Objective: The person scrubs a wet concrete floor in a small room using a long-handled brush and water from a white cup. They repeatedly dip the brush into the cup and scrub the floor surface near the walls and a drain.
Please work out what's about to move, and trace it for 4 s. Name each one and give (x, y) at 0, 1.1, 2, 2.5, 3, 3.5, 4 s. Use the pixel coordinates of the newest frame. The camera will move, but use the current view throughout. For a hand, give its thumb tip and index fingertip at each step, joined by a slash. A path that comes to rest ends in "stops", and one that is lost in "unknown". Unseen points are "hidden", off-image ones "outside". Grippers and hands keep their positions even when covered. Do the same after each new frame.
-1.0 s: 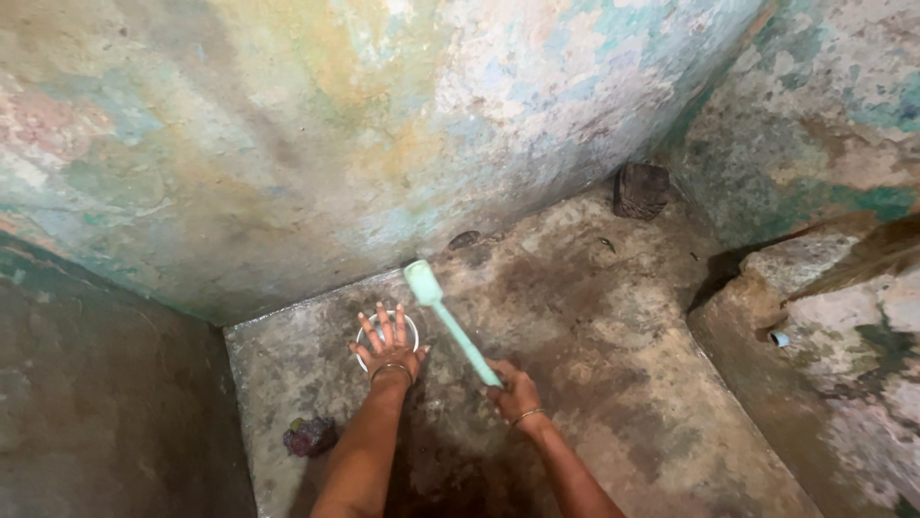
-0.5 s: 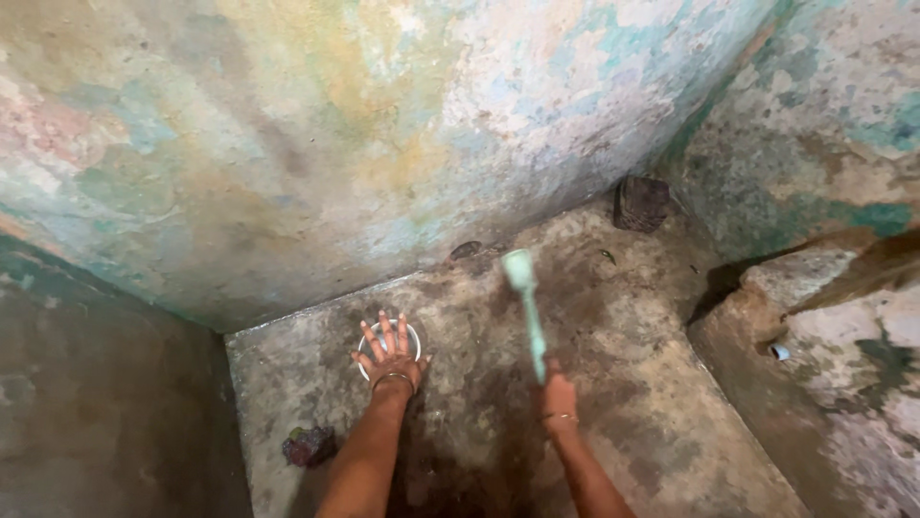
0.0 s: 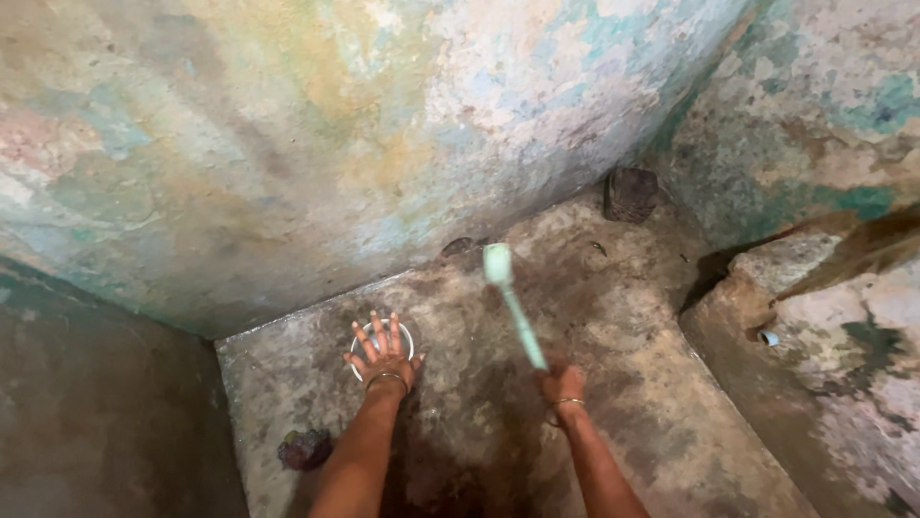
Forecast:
mint green long-handled brush: (516, 309) (543, 365) (470, 325) (534, 308) (506, 309) (452, 329) (509, 312)
right hand: (533, 369)/(540, 357) (635, 395)/(611, 373) (505, 382)/(511, 369) (543, 370)/(550, 356) (539, 365)/(543, 351) (501, 385)/(497, 365) (536, 371)/(537, 358)

